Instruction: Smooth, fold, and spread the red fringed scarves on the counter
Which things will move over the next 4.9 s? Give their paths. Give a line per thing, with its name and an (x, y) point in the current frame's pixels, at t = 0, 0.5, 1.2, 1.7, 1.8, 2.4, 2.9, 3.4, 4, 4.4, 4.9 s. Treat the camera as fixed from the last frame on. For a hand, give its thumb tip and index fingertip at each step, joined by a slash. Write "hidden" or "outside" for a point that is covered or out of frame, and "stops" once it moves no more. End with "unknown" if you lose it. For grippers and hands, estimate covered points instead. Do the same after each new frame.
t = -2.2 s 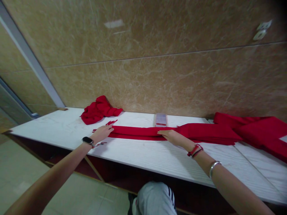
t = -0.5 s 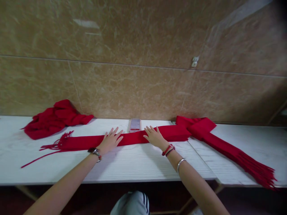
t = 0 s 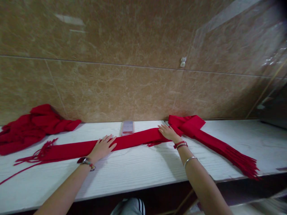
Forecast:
left hand: (115, 144)/(117, 137) (135, 143)/(137, 134) (160, 133)/(159, 128) (162, 137)/(160, 128) (163, 140)/(161, 129) (156, 134)/(159, 131) (153, 131)/(155, 133) (158, 138)/(157, 137) (157, 136)/(158, 136) (158, 135)/(161, 134) (159, 134)/(160, 134)
right hand: (160, 131)/(158, 129) (160, 131)/(157, 129) (165, 128)/(164, 124) (163, 130)/(160, 128) (164, 129)/(161, 126) (170, 135)/(165, 131) (169, 131)/(164, 129) (174, 136)/(169, 134) (176, 136)/(170, 133) (176, 135)/(171, 133) (178, 135)/(172, 132)

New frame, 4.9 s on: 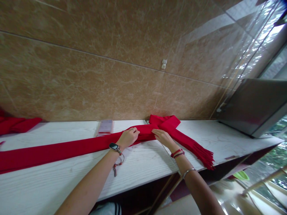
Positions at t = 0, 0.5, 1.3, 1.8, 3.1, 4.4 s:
red fringed scarf: (102, 143) (102, 143) (102, 143) (102, 143) (99, 148) (96, 151)
left hand: (137, 135)/(139, 134) (137, 132)/(138, 133) (140, 140)/(141, 139) (141, 136)/(143, 132) (141, 147)/(142, 138) (53, 161)/(64, 157)
right hand: (156, 135)/(151, 132) (158, 133)/(153, 130) (157, 138)/(154, 135) (146, 133)/(144, 127) (153, 140)/(149, 137) (104, 152)/(96, 149)

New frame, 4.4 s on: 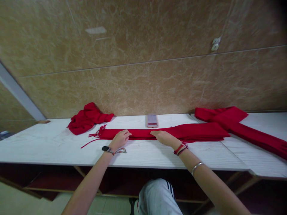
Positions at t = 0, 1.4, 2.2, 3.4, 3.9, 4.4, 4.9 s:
left hand: (128, 137)/(132, 136) (123, 138)/(132, 135) (133, 140)/(136, 134) (129, 136)/(130, 131) unknown
right hand: (156, 136)/(150, 134) (177, 138)/(166, 136) (153, 141)/(148, 136) (140, 142)/(136, 136) (133, 140)/(128, 139) (134, 141)/(128, 140) (133, 144)/(127, 142)

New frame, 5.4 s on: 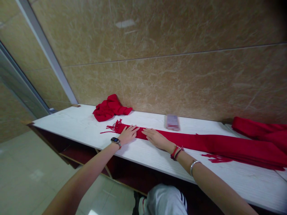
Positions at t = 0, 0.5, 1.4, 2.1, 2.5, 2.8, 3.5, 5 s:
left hand: (136, 133)/(139, 128) (127, 132)/(129, 127) (112, 128)/(116, 127) (109, 126)/(111, 125) (109, 129)/(111, 127) (110, 132)/(116, 131) (112, 131)/(112, 127) (111, 125)/(113, 122)

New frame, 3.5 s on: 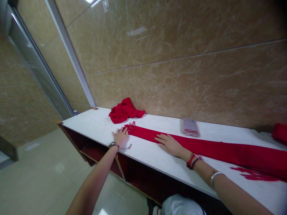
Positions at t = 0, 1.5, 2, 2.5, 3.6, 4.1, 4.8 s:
left hand: (127, 132)/(127, 128) (126, 126)/(127, 124) (125, 125)/(126, 123) (128, 124)/(128, 123) (147, 136)/(149, 131) (134, 131)/(137, 128) (136, 124)/(136, 127)
right hand: (159, 145)/(155, 139) (158, 145)/(154, 139) (158, 145)/(154, 139) (158, 144)/(154, 139) (158, 142)/(155, 136) (152, 140)/(151, 133) (152, 139)/(151, 134)

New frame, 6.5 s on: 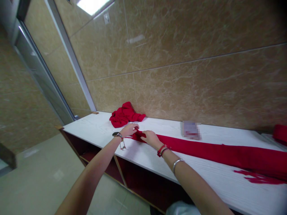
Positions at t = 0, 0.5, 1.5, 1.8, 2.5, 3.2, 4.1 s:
left hand: (135, 130)/(139, 130) (131, 131)/(133, 127) (133, 134)/(133, 126) (128, 132)/(131, 124) (126, 131)/(129, 123) (124, 136)/(129, 137) (129, 135)/(133, 134)
right hand: (143, 137)/(142, 136) (147, 130)/(145, 131) (143, 132)/(142, 133) (144, 132)/(142, 133) (143, 133)/(140, 134) (139, 140)/(135, 140) (139, 142)/(138, 136)

